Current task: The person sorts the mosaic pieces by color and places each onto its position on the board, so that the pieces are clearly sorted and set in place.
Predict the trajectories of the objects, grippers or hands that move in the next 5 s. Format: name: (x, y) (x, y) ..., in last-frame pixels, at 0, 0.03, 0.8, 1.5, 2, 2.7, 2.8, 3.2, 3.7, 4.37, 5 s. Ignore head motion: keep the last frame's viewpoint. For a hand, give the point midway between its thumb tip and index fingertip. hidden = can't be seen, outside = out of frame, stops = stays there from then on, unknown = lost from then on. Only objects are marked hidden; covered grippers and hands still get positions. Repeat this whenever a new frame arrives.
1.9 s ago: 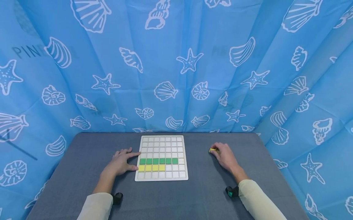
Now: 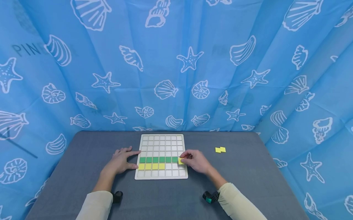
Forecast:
yellow square mosaic tile: (181, 161) (181, 161) (169, 166) stops
right hand: (184, 160) (184, 160) (172, 165) (172, 166) (175, 157) (184, 151) (185, 150) (189, 146) (198, 146) (213, 147) (221, 149)

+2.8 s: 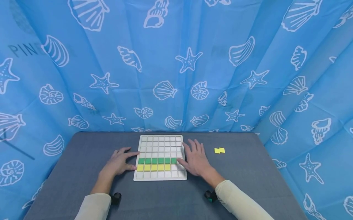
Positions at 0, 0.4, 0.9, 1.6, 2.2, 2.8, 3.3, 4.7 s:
yellow square mosaic tile: (217, 151) (217, 151) (217, 151) (217, 151) (217, 151) (216, 149) (210, 150) (188, 156)
right hand: (184, 151) (188, 147) (198, 146) (213, 148) (221, 150) (219, 151) (213, 149) (192, 155)

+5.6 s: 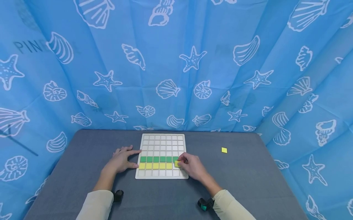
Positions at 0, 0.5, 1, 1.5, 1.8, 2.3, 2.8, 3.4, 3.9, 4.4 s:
right hand: (181, 163) (179, 165) (178, 166) (185, 152) (188, 151) (195, 148) (206, 145) (215, 145) (223, 146) (228, 150)

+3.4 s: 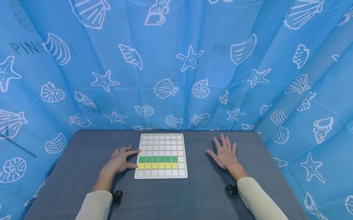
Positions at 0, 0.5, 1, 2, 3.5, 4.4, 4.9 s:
yellow square mosaic tile: (223, 149) (223, 149) (223, 149) (220, 150) (198, 157) (183, 163) (181, 165)
right hand: (214, 144) (222, 145) (227, 149) (225, 151) (202, 156) (187, 163) (186, 164)

